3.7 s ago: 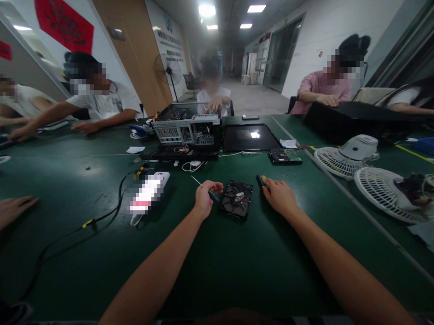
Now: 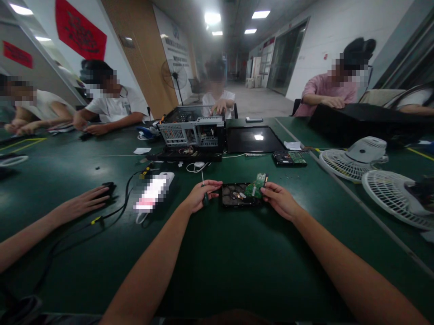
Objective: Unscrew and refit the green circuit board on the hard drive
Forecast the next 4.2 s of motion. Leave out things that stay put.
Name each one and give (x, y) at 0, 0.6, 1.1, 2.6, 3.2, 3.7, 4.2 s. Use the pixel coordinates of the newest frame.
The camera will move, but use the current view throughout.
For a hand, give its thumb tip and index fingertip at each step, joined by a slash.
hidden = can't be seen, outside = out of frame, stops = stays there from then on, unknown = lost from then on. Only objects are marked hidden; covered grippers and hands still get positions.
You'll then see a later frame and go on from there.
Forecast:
green circuit board: (256, 187) (254, 191) (252, 192) (249, 196) stops
right hand: (262, 190)/(263, 188) (261, 192)/(262, 188) (261, 194)/(261, 190) (250, 203)/(245, 190) (250, 202)/(247, 192) (252, 202)/(250, 198) (252, 202)/(249, 197)

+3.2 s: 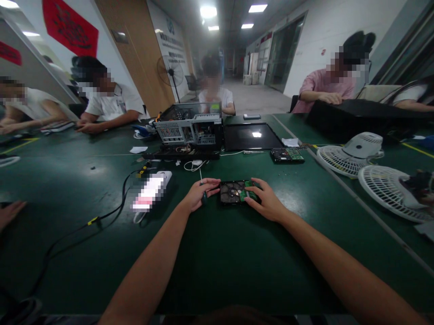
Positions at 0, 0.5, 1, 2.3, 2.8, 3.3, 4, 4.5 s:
right hand: (248, 199)/(244, 189) (249, 198)/(248, 194) (250, 199)/(247, 193) (286, 179)/(286, 171) (295, 178)/(296, 169) (298, 178)/(295, 175) (292, 179)/(291, 180) (258, 192)/(257, 192)

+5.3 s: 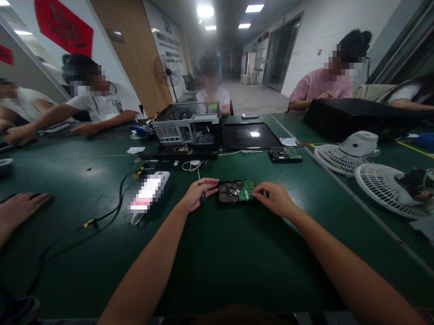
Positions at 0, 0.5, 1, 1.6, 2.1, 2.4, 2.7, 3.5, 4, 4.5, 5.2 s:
green-handled screwdriver: (202, 192) (203, 193) (203, 192) (203, 192) (203, 190) (205, 191) (228, 203) (277, 176) (270, 175) (266, 182) (266, 181)
left hand: (214, 185)/(216, 180) (215, 184)/(216, 181) (215, 185)/(216, 181) (214, 185)/(216, 179) (212, 187)/(215, 180) (210, 182)/(216, 175) (233, 189)/(240, 189) (246, 207)/(236, 186) (245, 210)/(241, 190) stops
right hand: (255, 195)/(254, 195) (252, 198)/(251, 199) (252, 197)/(252, 200) (257, 189)/(258, 191) (258, 185)/(258, 185) (256, 185)/(258, 186) (236, 222)/(233, 212) (271, 177)/(277, 171) (267, 178)/(272, 171) (262, 183)/(271, 168) (263, 184)/(270, 169)

